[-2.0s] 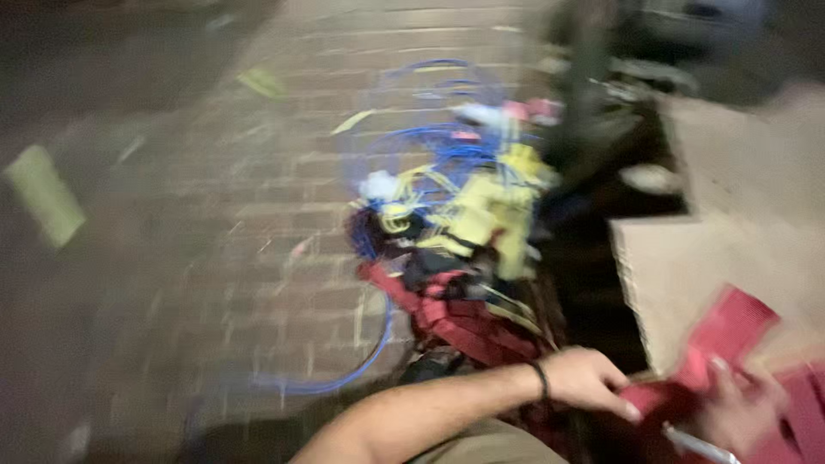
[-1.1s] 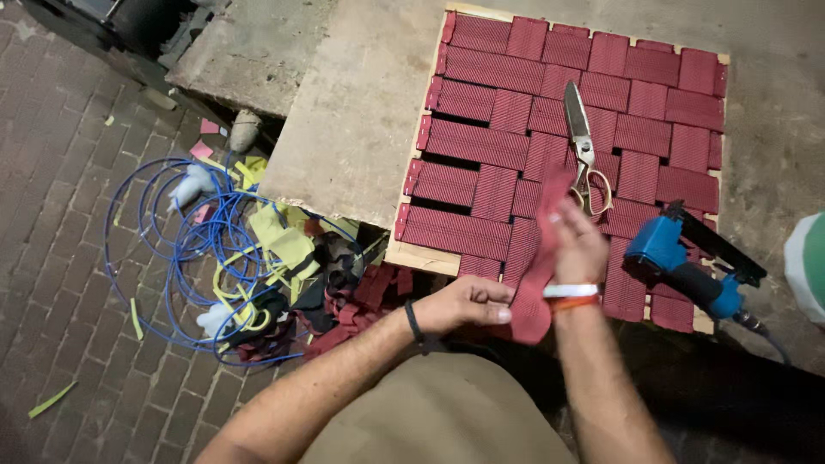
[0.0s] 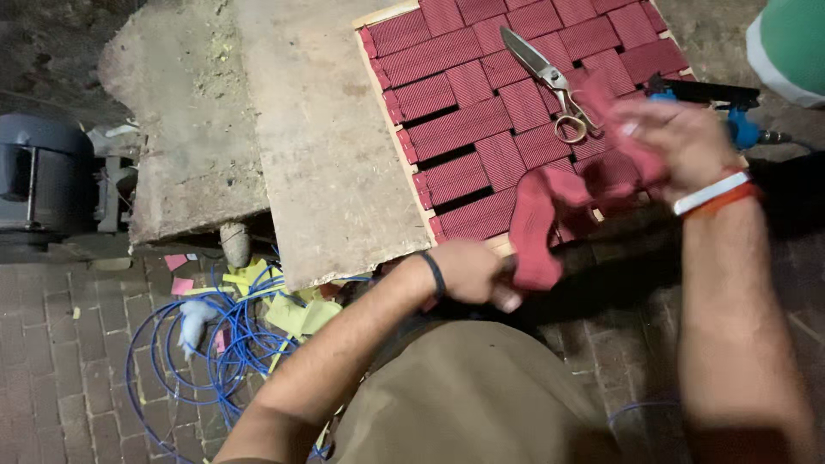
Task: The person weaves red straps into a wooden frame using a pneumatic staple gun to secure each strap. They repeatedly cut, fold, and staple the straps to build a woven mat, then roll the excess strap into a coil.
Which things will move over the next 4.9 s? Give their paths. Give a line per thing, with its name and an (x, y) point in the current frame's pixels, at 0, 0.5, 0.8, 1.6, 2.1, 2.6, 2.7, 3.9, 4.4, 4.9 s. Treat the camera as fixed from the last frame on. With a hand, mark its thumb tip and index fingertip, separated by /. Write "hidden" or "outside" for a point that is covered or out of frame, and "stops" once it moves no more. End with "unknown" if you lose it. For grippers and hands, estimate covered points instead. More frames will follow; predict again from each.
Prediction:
red webbing strap: (554, 193) (489, 222) (478, 225) (471, 216) (465, 223) (463, 232) (463, 231) (430, 160) (423, 137) (430, 159)
left hand: (512, 305)/(511, 277) (438, 174)/(442, 165) (454, 156)/(455, 151) (436, 129)/(430, 125) (421, 95)/(413, 92) (425, 94)/(412, 94) (426, 98)/(414, 98) (416, 100)/(408, 102) (374, 5)/outside (395, 49)/(393, 44)
right hand: (625, 132)/(617, 114) (498, 202)/(491, 201) (479, 193)/(495, 182) (498, 211)/(500, 193) (414, 150)/(424, 123) (410, 144)/(424, 121) (413, 140)/(424, 117) (427, 125)/(424, 113) (420, 131)/(425, 97) (388, 100)/(401, 74)

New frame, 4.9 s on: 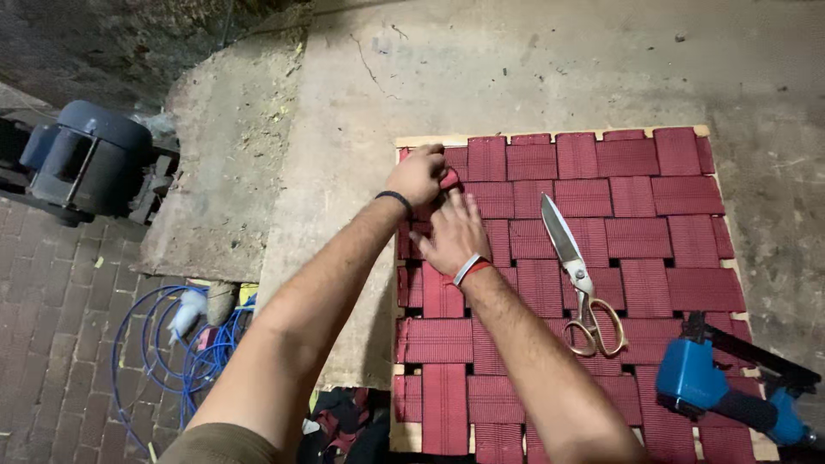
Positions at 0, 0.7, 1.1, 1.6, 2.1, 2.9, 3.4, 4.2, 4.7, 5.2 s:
left hand: (442, 173)/(443, 166) (427, 168)/(428, 160) (432, 181)/(427, 173) (435, 192)/(430, 188) (438, 179)/(445, 151) (437, 165)/(437, 157) (435, 171)/(449, 154) (448, 169)/(447, 148) (450, 181)/(446, 174) (448, 185)/(445, 180)
right hand: (411, 234)/(436, 207) (427, 224)/(452, 199) (431, 230)/(443, 215) (408, 225)/(450, 190) (409, 214)/(446, 181) (431, 222)/(454, 195) (419, 215)/(442, 185) (462, 173)/(465, 141) (462, 169)/(465, 159) (457, 172)/(469, 175)

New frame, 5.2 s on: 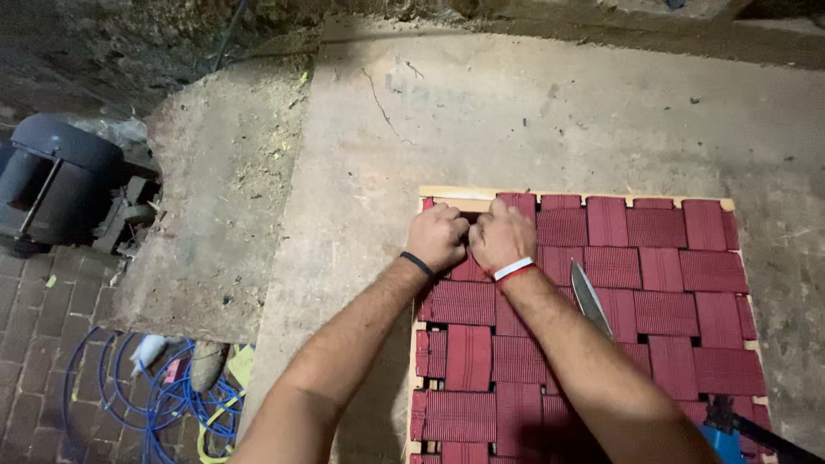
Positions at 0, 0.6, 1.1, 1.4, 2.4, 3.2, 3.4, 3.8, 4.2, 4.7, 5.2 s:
blue pneumatic staple gun: (737, 436) (737, 436) (737, 436) (737, 436) (737, 436) (737, 436) (737, 436) (737, 436) outside (726, 460) (524, 258)
left hand: (462, 239)/(460, 234) (462, 240)/(462, 232) (462, 241)/(463, 234) (463, 238)/(461, 233) (457, 205)/(460, 194) (466, 197)/(463, 190) (464, 196)/(461, 192) (466, 194)/(462, 190) (470, 198)/(467, 194) (473, 199)/(470, 196) (466, 203)/(478, 197)
right hand: (473, 228)/(484, 230) (473, 227)/(479, 234) (479, 226)/(471, 220) (481, 210)/(492, 212) (478, 217)/(491, 196) (476, 202)/(478, 187) (476, 197)/(481, 191) (487, 197)/(492, 186) outside/(758, 441) outside/(731, 452) (513, 248)/(518, 249)

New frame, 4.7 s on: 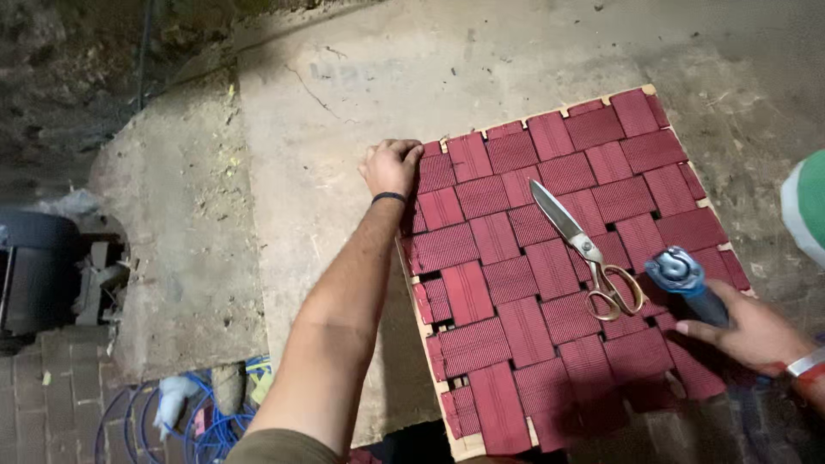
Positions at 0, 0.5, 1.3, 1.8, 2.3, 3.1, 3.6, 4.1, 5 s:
red webbing strap: (467, 293) (467, 290) (470, 294) (469, 315) (472, 293) stops
blue pneumatic staple gun: (696, 294) (468, 159) (493, 174) (505, 185) (466, 153) (443, 147) (423, 150) (512, 192) (718, 320)
left hand: (420, 148)/(417, 147) (415, 154)/(425, 145) (418, 151)/(411, 138) (414, 163)/(412, 160) (422, 153)/(424, 149) (392, 154)/(393, 126) (386, 156)/(378, 133) (384, 159)/(377, 136) (494, 359)/(459, 314)
right hand: (681, 330)/(706, 294) (466, 174)/(471, 174) (487, 184)/(483, 168) (459, 188)/(467, 189) (463, 167)/(463, 162) (448, 161)/(442, 156) (430, 166)/(430, 168) (507, 197)/(511, 190) (650, 326)/(665, 307)

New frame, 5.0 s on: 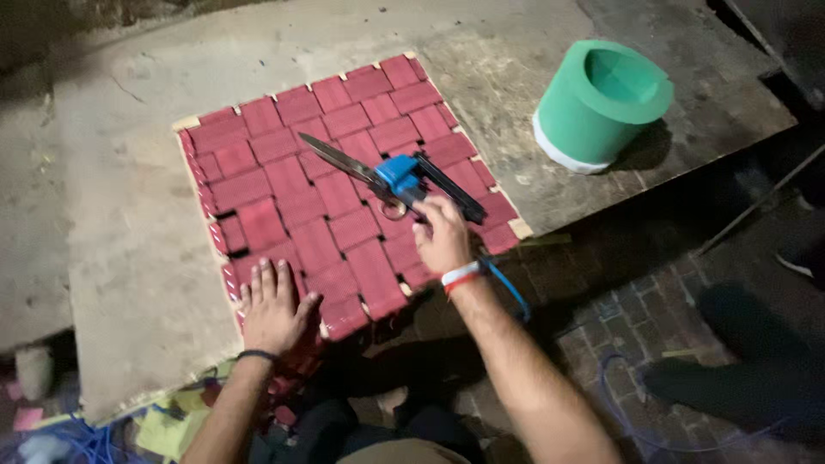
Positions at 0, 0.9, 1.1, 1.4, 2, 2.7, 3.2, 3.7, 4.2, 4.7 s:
red webbing strap: (263, 229) (287, 269) (287, 268) (292, 270) (277, 278) (286, 279) (289, 277) (289, 266) (291, 277) (290, 279)
left hand: (316, 294)/(278, 260) (338, 339)/(290, 343) (339, 354)/(339, 350) (314, 367)/(315, 361) (271, 300)/(324, 296) (315, 297)/(336, 319) (336, 332)/(349, 350) (336, 325)/(335, 339) (296, 313)/(322, 309) (305, 291)/(318, 309)
right hand: (419, 227)/(419, 205) (359, 357)/(362, 340) (345, 349)/(362, 326) (321, 318)/(341, 337) (316, 356)/(329, 356) (344, 326)/(312, 273) (347, 302)/(299, 265) (320, 306)/(342, 325) (315, 307)/(337, 328) (324, 323)/(342, 345)

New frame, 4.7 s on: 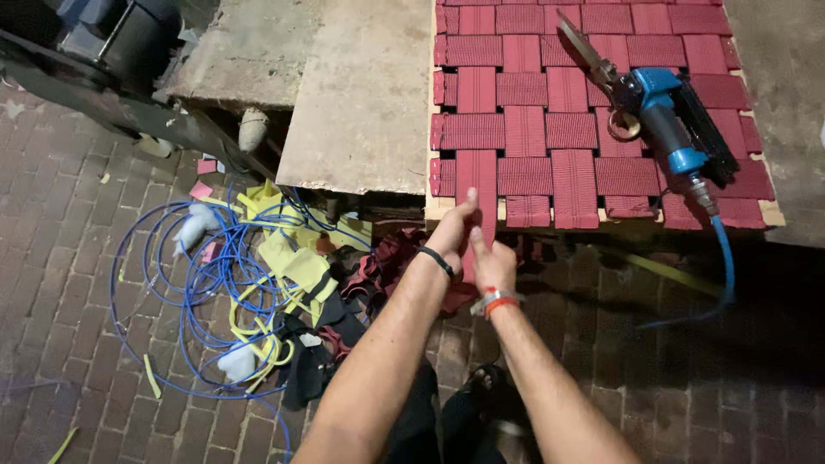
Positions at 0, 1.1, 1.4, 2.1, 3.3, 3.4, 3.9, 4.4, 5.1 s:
red webbing strap: (476, 168) (468, 153) (463, 144) (468, 150) (475, 150) (475, 147) (474, 148) (473, 150) (467, 145)
left hand: (476, 190)/(477, 213) (478, 188)/(480, 212) (468, 181)/(468, 206) (465, 210)/(466, 229) (461, 172)/(470, 189) (458, 165)/(479, 183) (478, 178)/(487, 188) (480, 197)/(468, 216) (467, 194)/(470, 221)
right hand: (476, 229)/(478, 260) (485, 212)/(484, 135) (486, 197)/(480, 125) (490, 207)/(487, 134) (471, 191)/(468, 214) (468, 190)/(468, 216) (468, 210)/(462, 223) (472, 258)/(475, 253) (465, 200)/(465, 128)

